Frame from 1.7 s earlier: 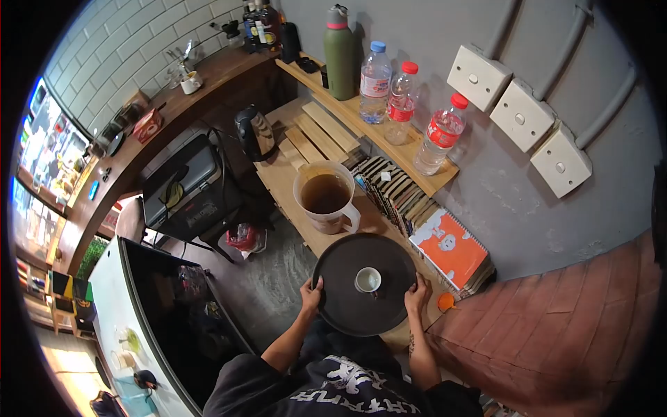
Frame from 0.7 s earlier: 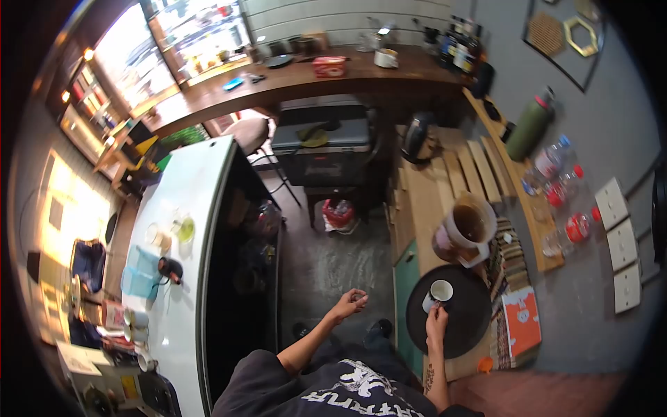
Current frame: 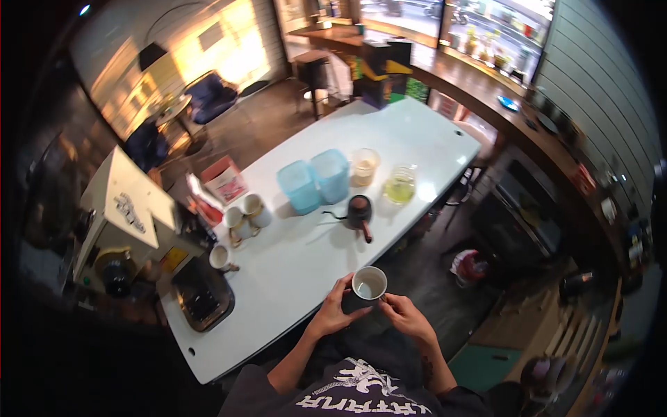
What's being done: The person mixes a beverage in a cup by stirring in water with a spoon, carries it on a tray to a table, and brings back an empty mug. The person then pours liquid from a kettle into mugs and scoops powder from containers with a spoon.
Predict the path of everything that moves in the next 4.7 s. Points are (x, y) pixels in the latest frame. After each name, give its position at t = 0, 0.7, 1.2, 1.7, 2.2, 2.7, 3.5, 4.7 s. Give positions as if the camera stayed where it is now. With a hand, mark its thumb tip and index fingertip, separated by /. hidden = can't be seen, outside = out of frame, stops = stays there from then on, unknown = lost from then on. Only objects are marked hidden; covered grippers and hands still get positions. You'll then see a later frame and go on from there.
white mug with gold handle: (368, 286) (304, 267) (301, 258) (305, 256) (273, 260) (251, 262) (229, 266) (220, 267)
left hand: (368, 310)/(355, 272) (316, 270)/(289, 251) (310, 264)/(288, 241) (269, 272)/(247, 251) (231, 259)/(203, 250) (227, 260)/(208, 240) (214, 267)/(204, 246) (247, 230)/(219, 220)
right hand: (379, 303)/(384, 311) (319, 270)/(319, 273) (315, 265)/(317, 269) (300, 271)/(302, 244) (271, 274)/(269, 249) (249, 276)/(249, 251) (231, 280)/(231, 257) (253, 229)/(254, 224)

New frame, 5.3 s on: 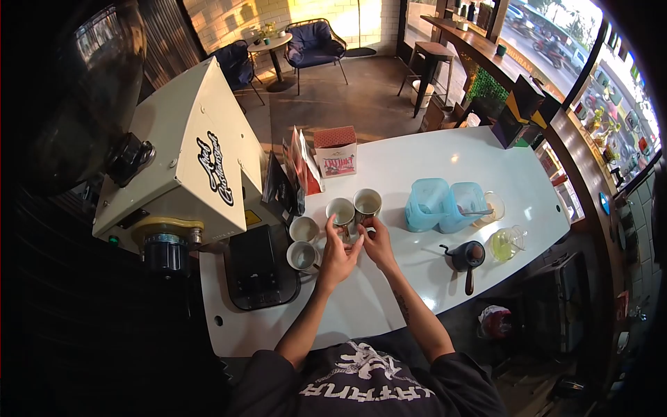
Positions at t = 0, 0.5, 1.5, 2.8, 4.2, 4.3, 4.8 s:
white mug with gold handle: (340, 214) (342, 216) (374, 269) (377, 269) stops
white mug with gold handle: (367, 204) (373, 215) (411, 268) stops
left hand: (361, 238)/(334, 216) (357, 238)/(345, 236) (378, 295)/(366, 288) (387, 286)/(370, 252) (395, 291)/(367, 255) stops
right hand: (358, 225)/(359, 226) (380, 231)/(379, 239) (413, 288)/(411, 287) (408, 287)/(425, 262) (416, 288)/(426, 254) (419, 289)/(428, 254) (408, 282)/(415, 255)

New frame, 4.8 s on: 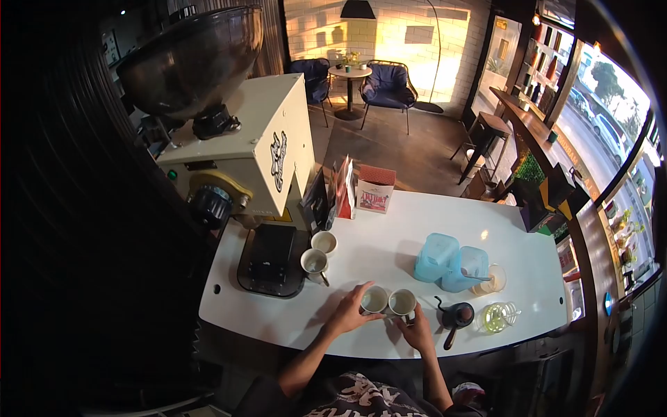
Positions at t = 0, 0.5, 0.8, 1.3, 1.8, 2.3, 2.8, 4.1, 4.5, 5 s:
black gooseneck kettle: (457, 316) (457, 316) (457, 316) (457, 316) (457, 316) (458, 316) (463, 317) (463, 301) stops
left hand: (383, 317)/(372, 280) (380, 319)/(375, 283) (379, 315)/(377, 280) (380, 317)/(379, 279) (396, 328)/(408, 284) (397, 319)/(403, 287) (398, 319)/(402, 288) (384, 314)/(388, 286) stops
right hand: (396, 319)/(411, 297) (395, 319)/(409, 301) (395, 319)/(410, 303) (395, 323)/(413, 302) (445, 341)/(472, 321) (445, 333)/(473, 311) (454, 338)/(480, 314) (459, 329)/(468, 295) stops

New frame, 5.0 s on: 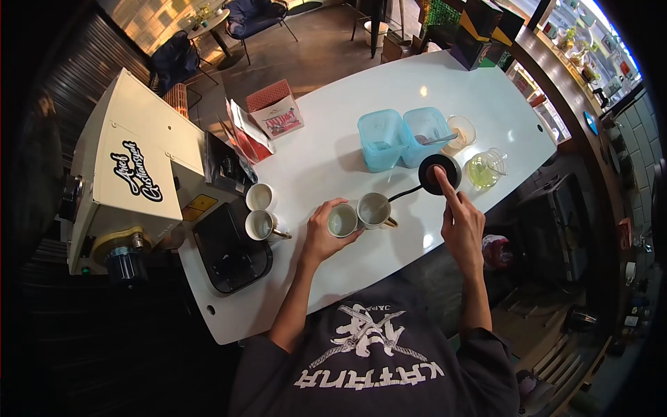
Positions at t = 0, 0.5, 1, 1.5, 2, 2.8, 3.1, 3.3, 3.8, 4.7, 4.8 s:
black gooseneck kettle: (440, 174) (437, 178) (439, 175) (440, 176) (435, 177) (433, 183) (436, 188) (438, 185) (404, 181) (397, 180) (398, 178)
right hand: (451, 206)/(439, 169) (452, 208)/(437, 171) (452, 202)/(440, 166) (452, 205)/(442, 168) (449, 206)/(437, 168) (446, 206)/(450, 165) (445, 210)/(453, 171) (444, 210)/(453, 173) (416, 214)/(409, 172) (414, 210)/(398, 175) (413, 209)/(395, 174)

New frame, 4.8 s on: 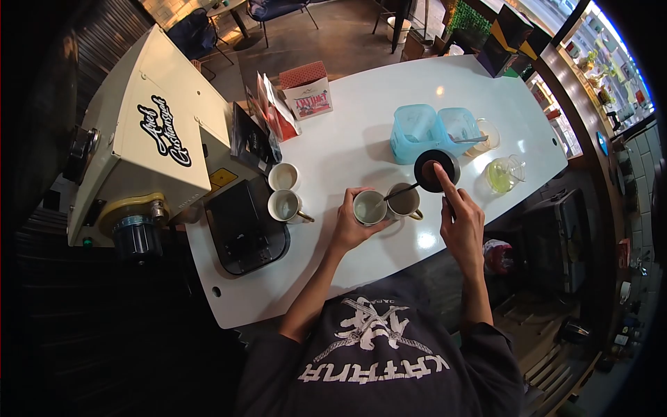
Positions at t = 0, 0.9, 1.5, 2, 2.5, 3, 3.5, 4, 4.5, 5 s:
white mug with gold handle: (369, 207) (369, 208) (369, 208) (369, 208) (369, 208) (369, 207) (370, 207) (374, 207) (390, 202) hidden
black gooseneck kettle: (437, 171) (439, 169) (434, 170) (434, 166) (434, 169) (435, 169) (441, 177) (478, 194) (472, 190) (469, 182)
left hand: (390, 222)/(369, 191) (389, 221)/(368, 190) (389, 222)/(369, 191) (387, 222)/(368, 191) (388, 222)/(368, 191) (387, 221)/(370, 190) (391, 222)/(371, 189) (392, 221)/(366, 186) (414, 217)/(391, 173) (418, 214)/(400, 176)
right hand: (446, 202)/(438, 166) (452, 200)/(440, 163) (447, 203)/(432, 167) (449, 199)/(433, 161) (448, 201)/(433, 163) (445, 203)/(441, 162) (454, 201)/(466, 162) (485, 214)/(499, 189) (484, 207)/(497, 181) (480, 202)/(492, 173)

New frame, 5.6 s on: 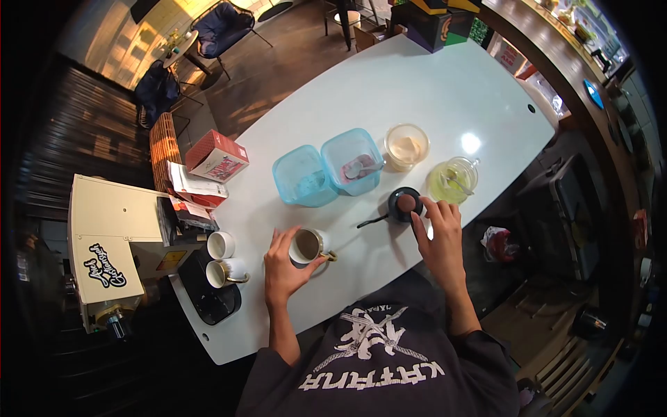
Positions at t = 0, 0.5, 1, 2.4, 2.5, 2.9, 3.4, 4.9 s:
small plastic scoop: (365, 167) (355, 165) (347, 163) (355, 158) (356, 159) (356, 161) (357, 158) hidden
long metal spoon: (462, 186) (462, 186) (462, 186) (462, 186) (462, 186) (462, 186) (462, 186) (404, 150)
left hand: (323, 258)/(300, 228) (322, 257)/(299, 225) (321, 258)/(299, 225) (321, 256)/(300, 222) (321, 256)/(300, 222) (321, 256)/(301, 223) (322, 256)/(301, 222) (309, 261)/(280, 209)
right hand: (416, 215)/(423, 197) (371, 170)/(373, 156) (356, 179)/(353, 161) (361, 167)/(364, 156) (362, 167)/(365, 156) (365, 168)/(366, 156) (372, 165)/(370, 151) (440, 147)/(426, 141)

